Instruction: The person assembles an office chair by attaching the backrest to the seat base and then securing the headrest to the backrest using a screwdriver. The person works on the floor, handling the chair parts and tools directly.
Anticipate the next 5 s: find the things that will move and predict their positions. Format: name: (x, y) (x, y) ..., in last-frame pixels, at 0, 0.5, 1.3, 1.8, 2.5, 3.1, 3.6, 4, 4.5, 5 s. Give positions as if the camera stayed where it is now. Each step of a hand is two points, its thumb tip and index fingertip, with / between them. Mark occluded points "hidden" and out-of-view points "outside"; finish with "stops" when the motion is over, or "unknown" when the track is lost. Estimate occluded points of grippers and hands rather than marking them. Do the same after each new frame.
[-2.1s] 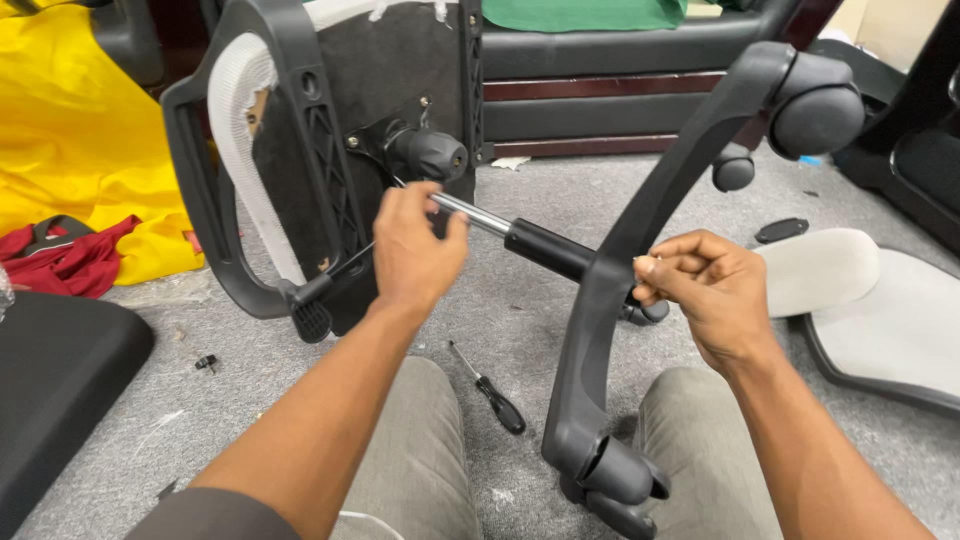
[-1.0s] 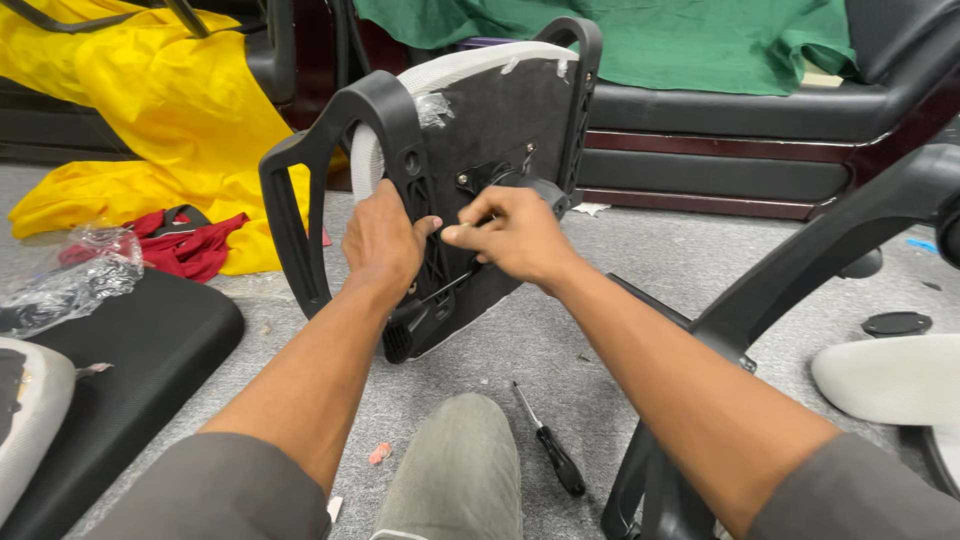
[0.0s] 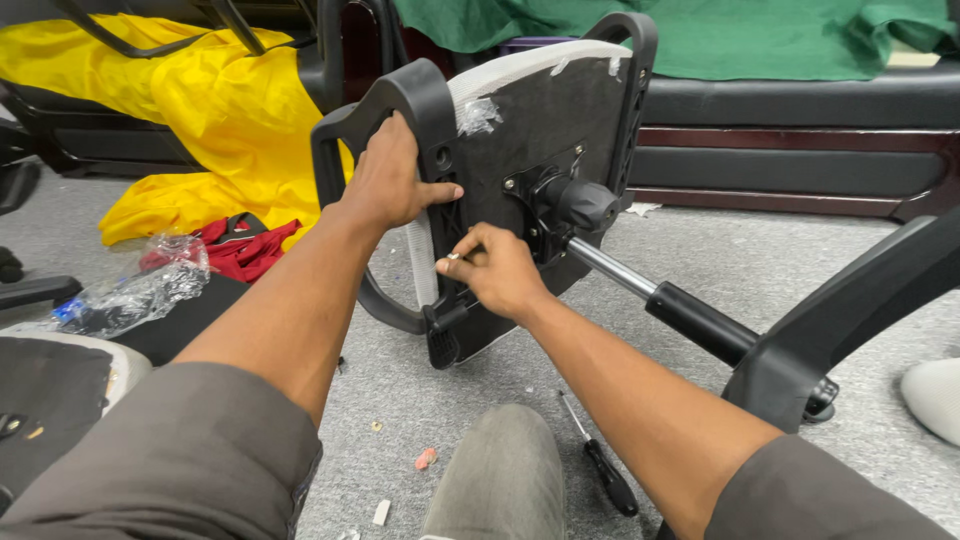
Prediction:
small silver screw: (453, 258) (474, 191) (440, 168) (440, 165) stops
left hand: (456, 196)/(415, 122) (450, 201)/(402, 136) (447, 202)/(404, 139) (447, 200)/(406, 134) (450, 194)/(405, 130) (443, 185)/(405, 128) stops
right hand: (439, 266)/(459, 262) (461, 196)/(472, 191) (449, 174)/(445, 170) (440, 166)/(443, 171) (444, 160)/(451, 170) (439, 165)/(442, 165) stops

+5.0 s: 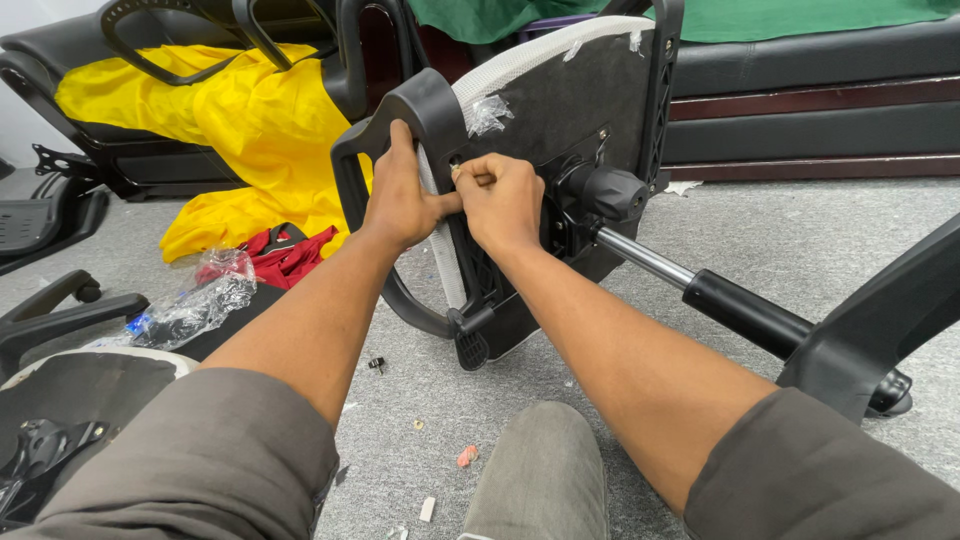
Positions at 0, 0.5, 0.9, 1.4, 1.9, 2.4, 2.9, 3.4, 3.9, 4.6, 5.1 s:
office chair seat with armrests and wheeled base: (582, 218) (581, 219) (575, 221) (573, 219) (565, 203) (556, 225) (555, 230) (555, 227) (556, 223) (550, 209) (547, 212)
small silver screw: (454, 171) (452, 172) (449, 167) (436, 172) (423, 176) stops
black-handled screwdriver: (640, 458) (640, 458) (640, 458) (640, 458) (640, 458) (640, 458) (638, 453) (570, 354) (579, 324) (509, 239) (507, 240)
left hand: (468, 195)/(417, 140) (461, 199)/(414, 143) (465, 197)/(416, 143) (463, 208)/(411, 144) (465, 206)/(412, 148) (463, 208)/(407, 143) (467, 211)/(415, 148) (459, 208)/(406, 145) (454, 208)/(402, 145) stops
right hand: (461, 172)/(460, 176) (457, 165)/(458, 173) (455, 167)/(462, 185) (459, 170)/(457, 190) (522, 223)/(522, 240) (625, 405)/(627, 399) (643, 473)/(639, 459) (580, 371)/(576, 349) (606, 344)/(585, 326) (529, 262)/(528, 243) (526, 261)/(525, 243)

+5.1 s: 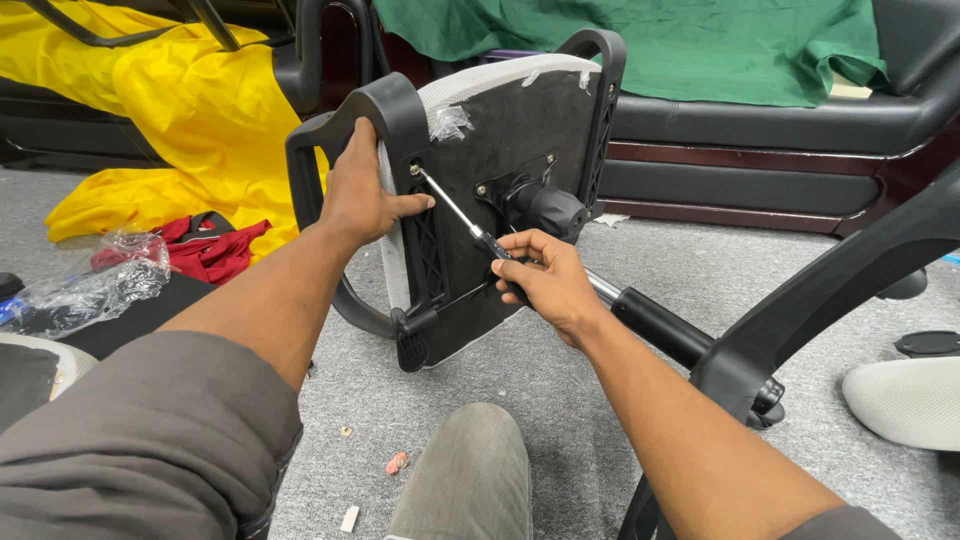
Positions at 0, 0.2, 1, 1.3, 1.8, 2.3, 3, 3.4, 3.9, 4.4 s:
office chair seat with armrests and wheeled base: (519, 222) (518, 222) (508, 231) (507, 234) (510, 220) (519, 202) (516, 208) (518, 211) (502, 211) (496, 223)
black-handled screwdriver: (489, 243) (487, 244) (501, 194) (499, 210) (495, 222) (477, 231) (475, 226) (482, 226) (480, 218) (479, 214)
right hand: (497, 266)/(496, 249) (494, 267)/(493, 250) (523, 197)/(536, 189) (519, 214)/(537, 205) (518, 225)/(520, 235) (498, 218)/(488, 237) (503, 232)/(502, 237) (522, 224)/(508, 235) (514, 219)/(504, 232) (510, 221)/(512, 232)

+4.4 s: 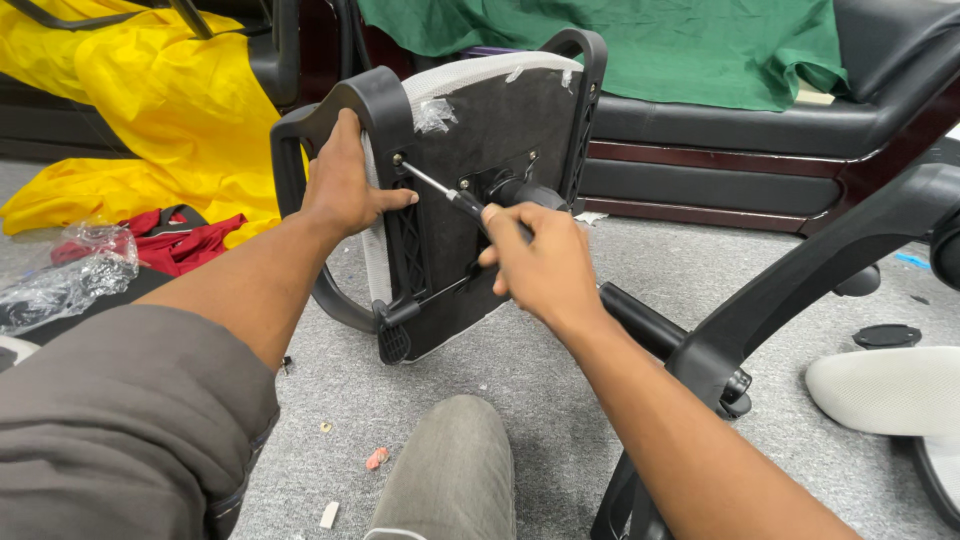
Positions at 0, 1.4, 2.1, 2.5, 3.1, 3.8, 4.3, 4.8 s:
office chair seat with armrests and wheeled base: (480, 218) (459, 223) (465, 225) (488, 208) (461, 227) (481, 194) (484, 191) (485, 186)
black-handled screwdriver: (468, 204) (460, 208) (466, 198) (469, 208) (453, 206) (454, 212) (456, 213) (434, 203)
right hand: (495, 214)/(497, 226) (473, 209)/(468, 202) (481, 217)/(476, 193) (487, 200)/(476, 213) (470, 206)/(462, 200) (456, 219)/(460, 214) (459, 222)/(458, 214) (447, 228)/(442, 213)

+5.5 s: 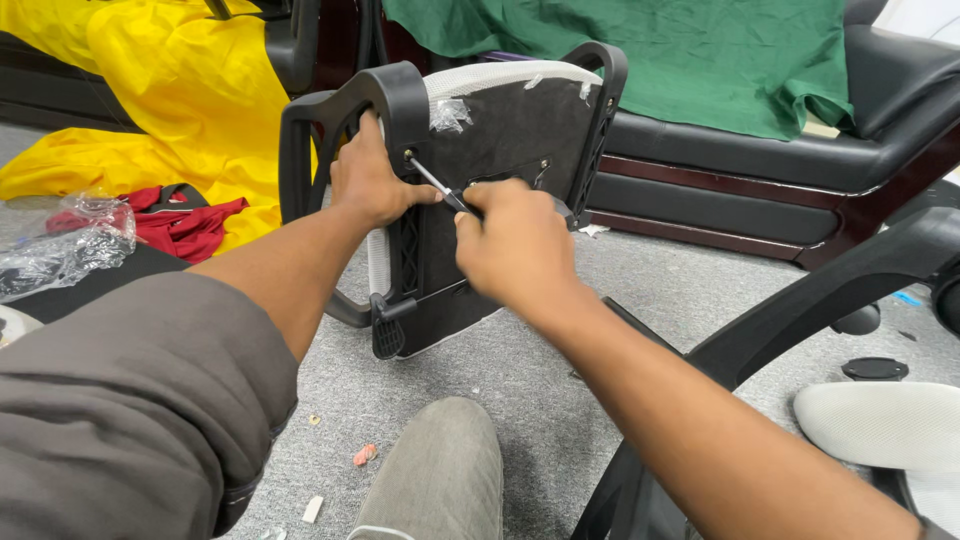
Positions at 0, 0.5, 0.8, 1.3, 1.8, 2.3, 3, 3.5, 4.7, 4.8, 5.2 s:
office chair seat with armrests and wheeled base: (495, 172) (491, 176) (492, 173) (501, 190) (495, 177) (500, 197) (506, 231) stops
black-handled screwdriver: (458, 201) (444, 199) (464, 197) (455, 206) (426, 195) (448, 219) (575, 283) (658, 309) (912, 524) outside outside
left hand: (435, 202)/(371, 111) (429, 202)/(375, 138) (428, 202)/(380, 138) (431, 204)/(374, 138) (426, 202)/(372, 139) (425, 204)/(375, 139) (434, 226)/(368, 179) (623, 314)/(610, 307) outside/(935, 539) outside outside/(905, 537)
right hand: (459, 216)/(466, 191) (453, 211)/(456, 203) (477, 187)/(464, 202) (460, 224)/(465, 222) (438, 215)/(439, 201) (464, 209)/(456, 222) (588, 277)/(571, 283) (661, 335)/(655, 312) outside/(927, 531) outside outside

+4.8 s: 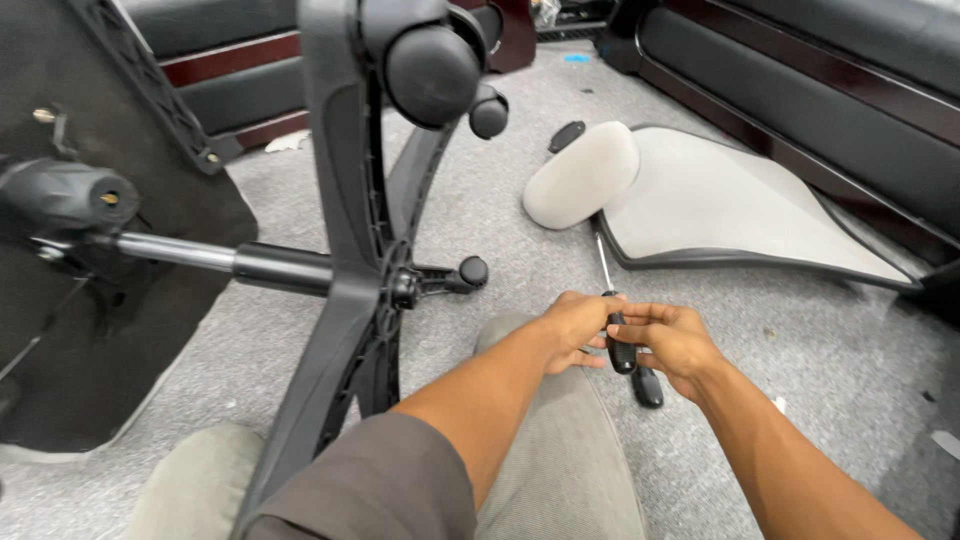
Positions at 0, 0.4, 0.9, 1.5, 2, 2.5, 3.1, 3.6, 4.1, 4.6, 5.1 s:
office chair seat with armrests and wheeled base: (108, 240) (108, 240) (108, 240) (108, 240) (108, 240) (90, 237) (147, 249) (147, 238) (164, 197) (189, 80) (215, 93)
black-handled screwdriver: (615, 315) (618, 345) (593, 357) (581, 387) (581, 387) hidden hidden hidden hidden hidden hidden
left hand: (625, 298)/(624, 316) (630, 297)/(611, 311) (619, 275)/(612, 282) (475, 240)/(467, 268) (194, 247)/(199, 264) outside (38, 340)/(38, 342) (46, 270)/(46, 321) outside/(35, 284) outside outside
right hand: (618, 328)/(620, 313) (614, 358)/(625, 350) (595, 339)/(600, 339) (456, 271)/(452, 284) (237, 346)/(257, 353) (103, 281)/(151, 215) (132, 317)/(173, 270) (111, 289)/(155, 287) (84, 256)/(133, 252) (104, 141)/(144, 151) (114, 92)/(132, 94)

